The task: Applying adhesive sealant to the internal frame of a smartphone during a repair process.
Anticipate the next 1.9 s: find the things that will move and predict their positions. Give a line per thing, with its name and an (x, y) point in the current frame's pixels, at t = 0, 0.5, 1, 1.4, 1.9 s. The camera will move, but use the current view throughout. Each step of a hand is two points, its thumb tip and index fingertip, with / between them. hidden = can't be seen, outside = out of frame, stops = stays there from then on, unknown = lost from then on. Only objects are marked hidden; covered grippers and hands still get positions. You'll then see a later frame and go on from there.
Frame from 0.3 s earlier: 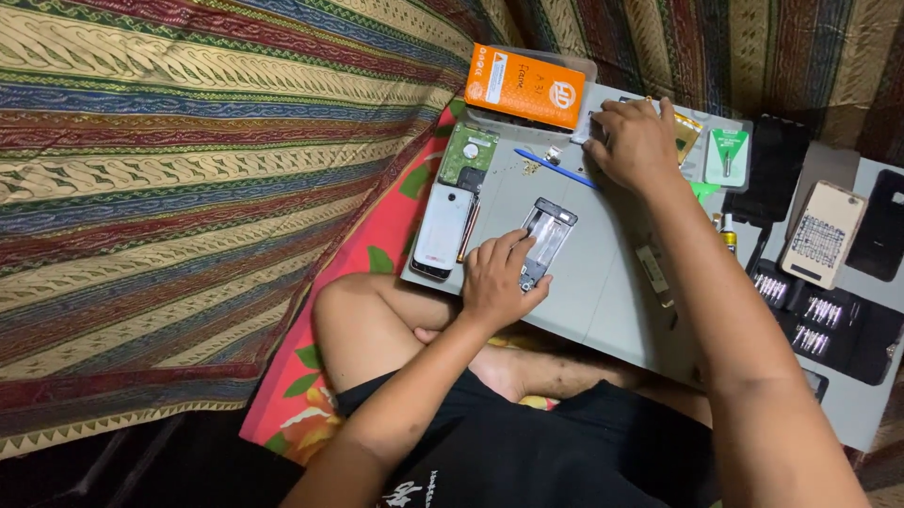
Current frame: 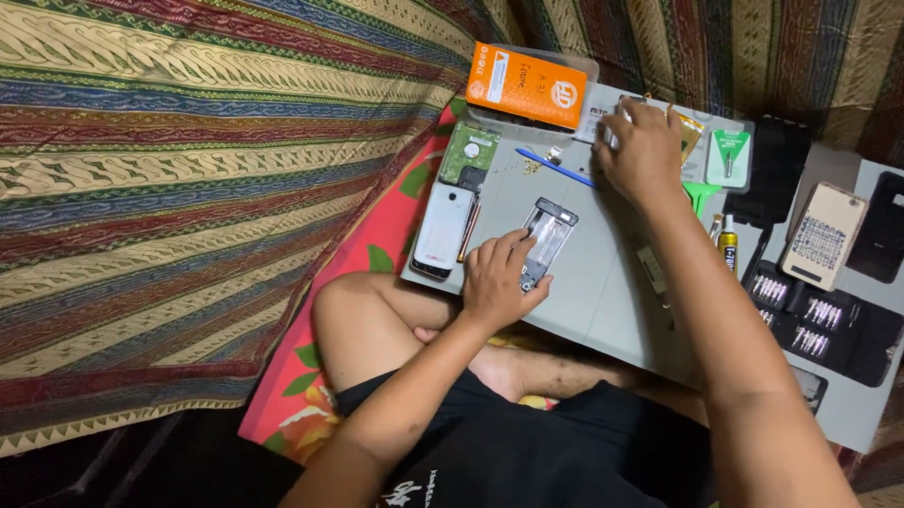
thin metal tweezers: hidden (593, 140) (652, 207) (707, 270) (706, 263)
right hand: (601, 146)/(606, 123) (604, 146)/(602, 130) (628, 235)/(646, 218) (631, 238)/(638, 231) (631, 248)/(633, 239)

